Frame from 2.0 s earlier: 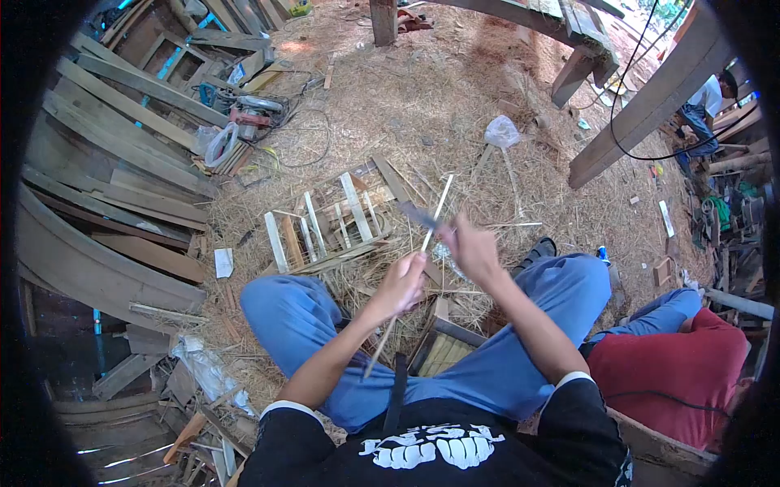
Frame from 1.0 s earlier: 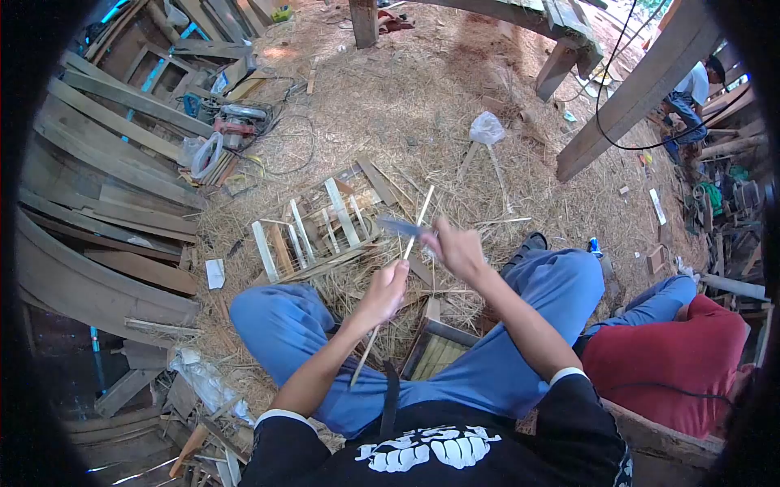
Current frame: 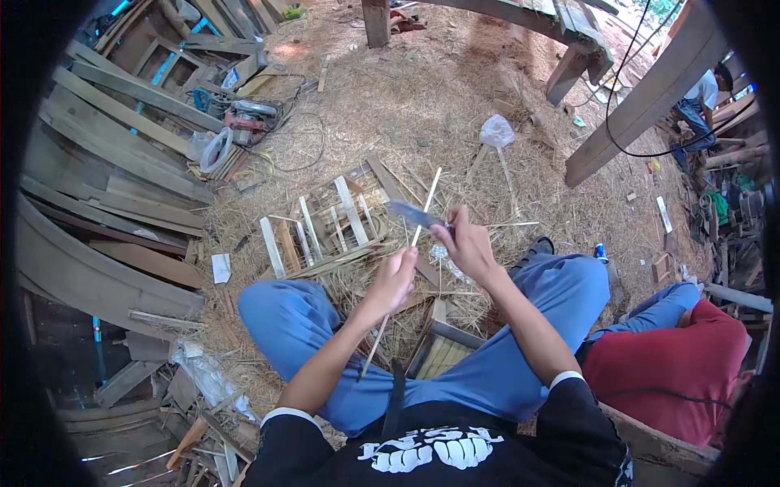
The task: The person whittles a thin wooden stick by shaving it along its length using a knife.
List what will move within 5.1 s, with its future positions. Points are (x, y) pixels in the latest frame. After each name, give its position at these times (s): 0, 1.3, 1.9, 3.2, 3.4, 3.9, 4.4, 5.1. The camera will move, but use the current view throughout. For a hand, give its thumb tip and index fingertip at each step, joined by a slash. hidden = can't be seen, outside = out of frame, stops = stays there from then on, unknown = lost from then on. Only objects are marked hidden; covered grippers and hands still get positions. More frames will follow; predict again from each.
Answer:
knife with steel blade and dark handle: (429, 222) (442, 208) (446, 207) (427, 230) (444, 207) (424, 234) (432, 222) (423, 239)
right hand: (434, 227)/(452, 220) (446, 215)/(461, 210) (442, 217)/(458, 212) (436, 235)/(453, 230) (446, 215)/(461, 213) (434, 234)/(451, 229) (440, 226)/(455, 225) (432, 239)/(448, 232)

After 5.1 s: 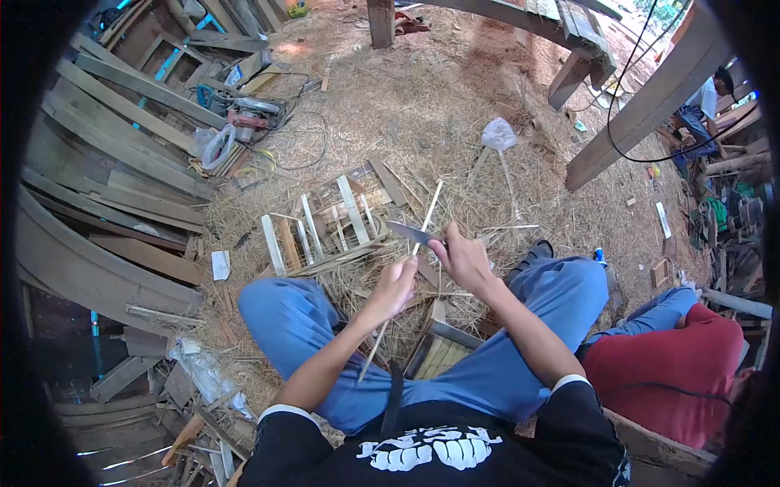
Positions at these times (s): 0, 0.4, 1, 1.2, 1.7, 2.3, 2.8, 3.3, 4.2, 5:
thin pale wooden stick: (403, 279) (404, 277) (403, 279) (403, 280) (402, 277) (407, 280) (408, 276) (412, 275) (401, 282) (386, 174)
knife with steel blade and dark handle: (425, 239) (434, 215) (433, 218) (424, 238) (430, 228) (428, 242) (448, 210) (436, 219) (449, 228) (429, 241)
left hand: (415, 256)/(416, 272) (416, 251)/(415, 268) (415, 254)/(414, 272) (414, 258)/(419, 275) (413, 253)/(416, 267) (419, 258)/(418, 271) (419, 252)/(418, 267) (423, 252)/(420, 270) (423, 251)/(434, 271) (416, 245)/(420, 243)
right hand: (434, 239)/(450, 233) (438, 223)/(452, 220) (441, 223)/(454, 221) (436, 234)/(449, 233) (435, 233)/(451, 231) (436, 239)/(451, 235) (448, 219)/(461, 222) (443, 226)/(455, 210) (458, 238)/(453, 222) (422, 255)/(421, 255)

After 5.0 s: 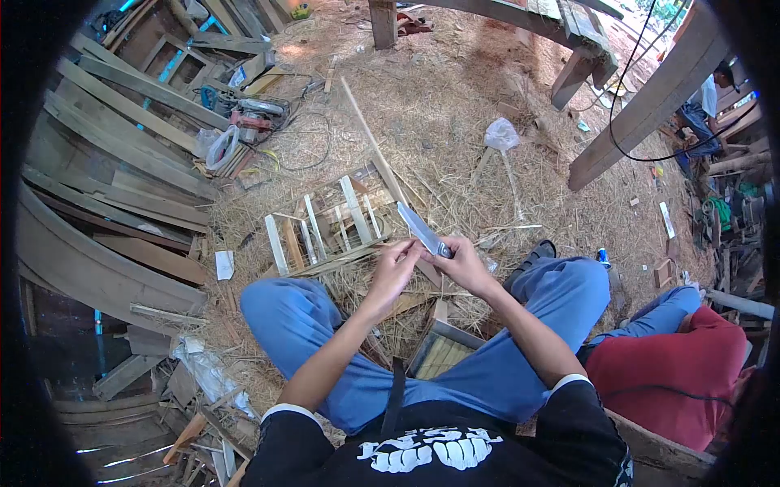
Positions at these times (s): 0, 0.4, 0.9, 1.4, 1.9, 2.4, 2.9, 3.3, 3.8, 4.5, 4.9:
thin pale wooden stick: (388, 174) (367, 172) (419, 205) (471, 189) (435, 178) (446, 173) (444, 180) (470, 219) (422, 169) (440, 190) (430, 198)
knife with steel blade and dark handle: (430, 240) (432, 239) (448, 217) (460, 209) (442, 221) (422, 239) (446, 221) (514, 181) (409, 242) (426, 233) (449, 217)
left hand: (417, 244)/(422, 243) (418, 244)/(424, 247) (423, 246)/(430, 254) (433, 252)/(439, 264) (417, 241)/(425, 253) (418, 246)/(424, 250) (420, 250)/(425, 258) (421, 284)/(425, 296) (404, 249)/(414, 251) (411, 258)/(416, 255) (404, 266)/(413, 270)
right hand: (423, 255)/(422, 254) (427, 253)/(431, 249) (439, 230)/(441, 229) (446, 223)/(449, 230) (445, 229)/(446, 217) (433, 250)/(440, 238) (454, 230)/(466, 223) (519, 192)/(527, 194) (424, 250)/(429, 240) (438, 242)/(447, 230) (455, 227)/(466, 220)

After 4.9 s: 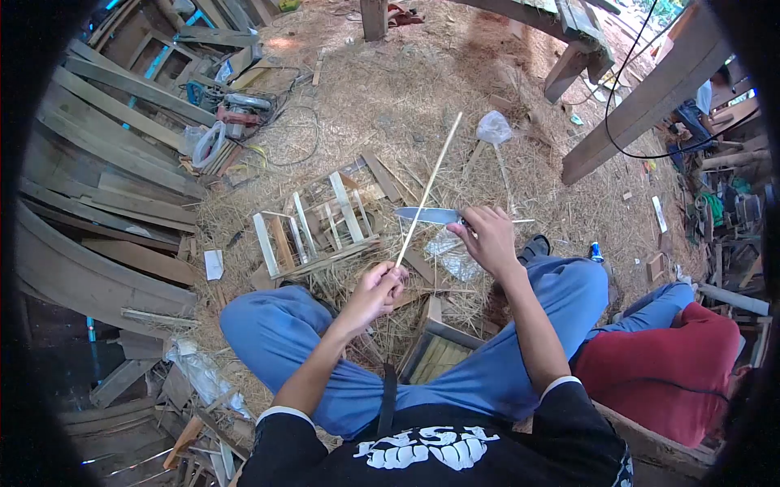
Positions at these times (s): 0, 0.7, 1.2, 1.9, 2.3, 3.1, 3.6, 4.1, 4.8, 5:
thin pale wooden stick: (425, 197) (406, 216) (406, 217) (442, 203) (367, 240) (431, 194) (443, 188) (445, 188) (444, 191) (454, 214)
knife with steel blade and dark handle: (445, 217) (426, 225) (427, 226) (420, 230) (533, 183) (434, 231) (425, 239) (423, 246) (428, 252) (491, 196)
left hand: (399, 268)/(408, 272) (399, 241)/(413, 241) (399, 243)/(412, 235) (417, 256)/(429, 253) (345, 298)/(358, 299) (406, 246)/(418, 242) (420, 248)/(424, 258) (423, 249)/(429, 264) (428, 257)/(434, 268) (425, 279)/(434, 290)
right hand: (451, 227)/(462, 219) (434, 238)/(450, 233) (436, 238)/(452, 239) (432, 245)/(445, 231) (499, 208)/(504, 208) (447, 244)/(453, 236) (438, 247)/(442, 238) (438, 253)/(439, 243) (439, 259)/(451, 248) (499, 208)/(508, 208)

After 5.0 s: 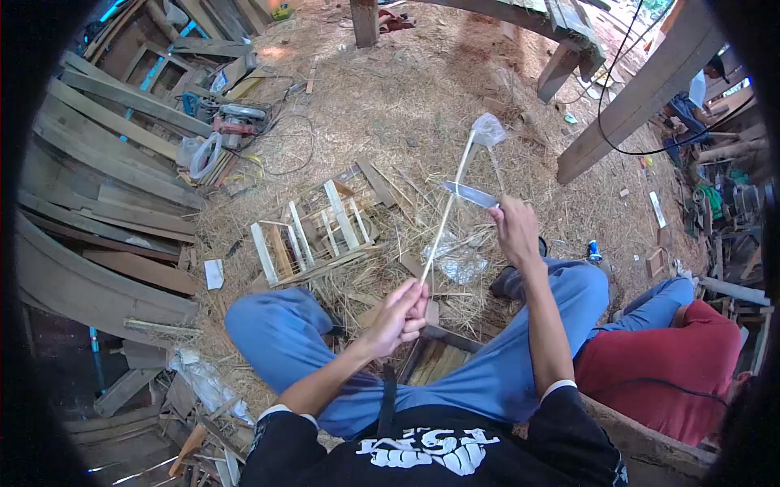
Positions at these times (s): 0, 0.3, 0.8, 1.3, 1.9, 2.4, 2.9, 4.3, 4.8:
thin pale wooden stick: (444, 219) (425, 213) (395, 249) (390, 264) (410, 273) (382, 267) (384, 256) (410, 258) (414, 256)
knife with steel blade and dark handle: (481, 200) (459, 209) (426, 227) (421, 236) (410, 245) (442, 228) (399, 239) (406, 253) (415, 251)
left hand: (417, 284)/(426, 295) (409, 271)/(425, 278) (399, 239)/(411, 242) (389, 243)/(402, 253) (415, 255)/(423, 269) (378, 259)/(389, 265) (382, 246)/(392, 243) (409, 258)/(412, 248) (413, 259)/(416, 247)
right hand: (489, 211)/(499, 211) (470, 220)/(481, 218) (438, 238)/(449, 229) (434, 251)/(446, 247) (428, 253)/(433, 240) (455, 243)/(464, 236) (408, 255)/(420, 240) (419, 263)/(426, 251) (424, 260)/(430, 242)

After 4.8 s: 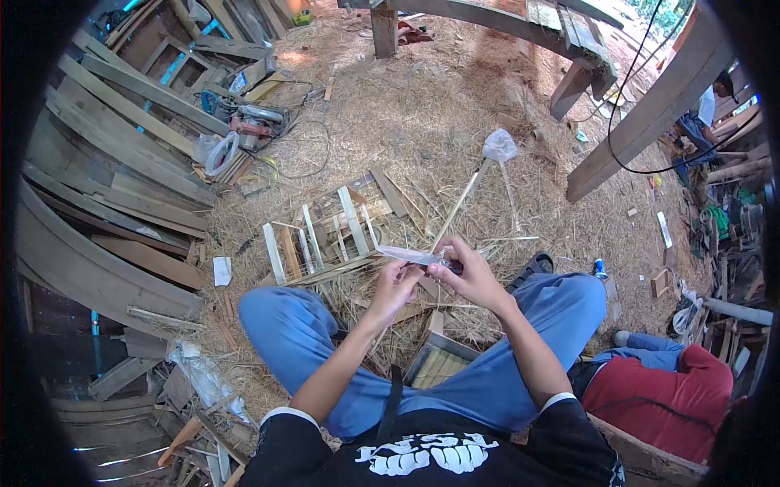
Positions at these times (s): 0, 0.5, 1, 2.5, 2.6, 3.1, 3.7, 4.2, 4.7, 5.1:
thin pale wooden stick: (423, 263) (456, 239) (450, 225) (459, 180) (469, 179) (468, 182) (451, 190) (454, 193) (450, 203) (446, 208)
knife with steel blade and dark handle: (424, 258) (455, 233) (439, 239) (419, 266) (422, 268) (448, 262) (439, 253) (415, 272) (440, 253) (451, 252)
left hand: (422, 266)/(426, 254) (429, 264)/(435, 262) (424, 265)/(433, 261) (418, 274)/(424, 257) (418, 276)/(422, 257) (419, 277)/(428, 281) (404, 273)/(414, 271) (420, 278)/(425, 269) (423, 274)/(429, 280) (412, 283)/(422, 285)
right hand: (433, 266)/(439, 250) (461, 244)/(463, 230) (450, 249)/(451, 231) (426, 278)/(440, 263) (427, 281)/(446, 266) (449, 272)/(474, 260) (442, 264)/(467, 259) (422, 285)/(444, 275) (444, 257)/(463, 251) (454, 264)/(471, 259)

